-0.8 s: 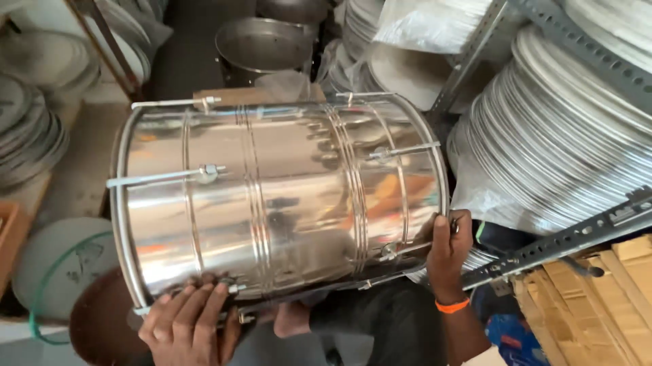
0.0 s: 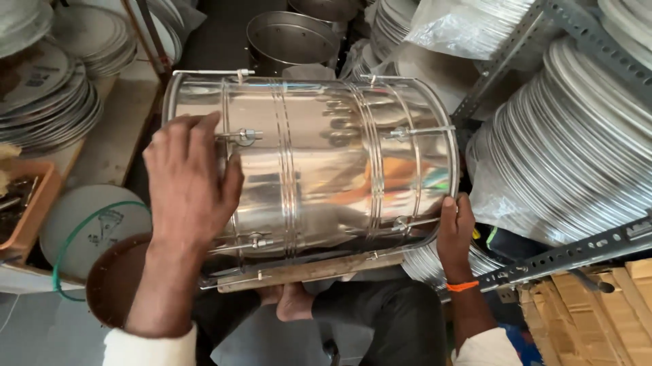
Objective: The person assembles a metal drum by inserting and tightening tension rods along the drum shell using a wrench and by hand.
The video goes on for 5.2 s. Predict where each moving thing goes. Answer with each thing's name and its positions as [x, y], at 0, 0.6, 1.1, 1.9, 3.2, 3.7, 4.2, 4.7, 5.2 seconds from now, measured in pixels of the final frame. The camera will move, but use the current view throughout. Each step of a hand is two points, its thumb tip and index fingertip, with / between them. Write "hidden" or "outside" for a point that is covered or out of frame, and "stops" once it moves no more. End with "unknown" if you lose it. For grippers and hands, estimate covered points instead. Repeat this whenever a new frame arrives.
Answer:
shiny steel drum with tension rods: [311, 175] [309, 165] [299, 155] [296, 152] [305, 158] [313, 165] [310, 168] [314, 170] [311, 163]
small metal wrench: [477, 213] [477, 205] [344, 136] [264, 163] [275, 171] [286, 119] [478, 129] [460, 107] [453, 99]
left hand: [236, 159]/[215, 116] [248, 157]/[235, 125] [253, 174]/[239, 141] [252, 176]/[237, 141] [257, 176]/[241, 141] [257, 186]/[245, 151] [206, 192]/[171, 165] [197, 190]/[172, 160] [186, 166]/[174, 136]
right hand: [450, 197]/[445, 210] [475, 198]/[465, 188] [339, 112]/[333, 123] [275, 188]/[267, 182] [276, 195]/[270, 189] [287, 75]/[278, 78] [494, 106]/[493, 110] [439, 100]/[447, 112] [431, 96]/[441, 107]

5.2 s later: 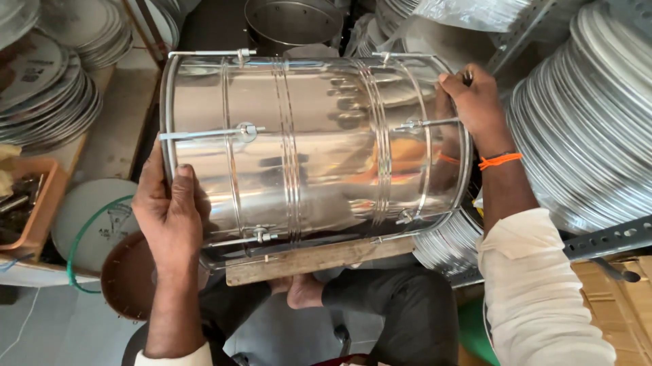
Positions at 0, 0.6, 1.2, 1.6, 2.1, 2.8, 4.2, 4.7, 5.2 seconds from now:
shiny steel drum with tension rods: [316, 155] [314, 148] [330, 152] [335, 143] [315, 160] [313, 160] [324, 150] [297, 152] [287, 152]
small metal wrench: [467, 78] [472, 85] [484, 154] [497, 165] [432, 157] [295, 141] [405, 260] hidden hidden
left hand: [184, 166]/[170, 134] [186, 182]/[161, 153] [227, 253]/[205, 231] [187, 207]/[159, 172] [233, 158]/[220, 130] [241, 157]/[230, 129] [223, 144]/[184, 106] [181, 191]/[180, 179] [184, 177]/[191, 189]
right hand: [442, 76]/[453, 87] [447, 83]/[456, 94] [467, 144]/[473, 156] [489, 166]/[490, 169] [362, 238]/[364, 226] [285, 142]/[289, 129] [414, 252]/[408, 248] [352, 243]/[347, 237] [380, 268]/[373, 266]

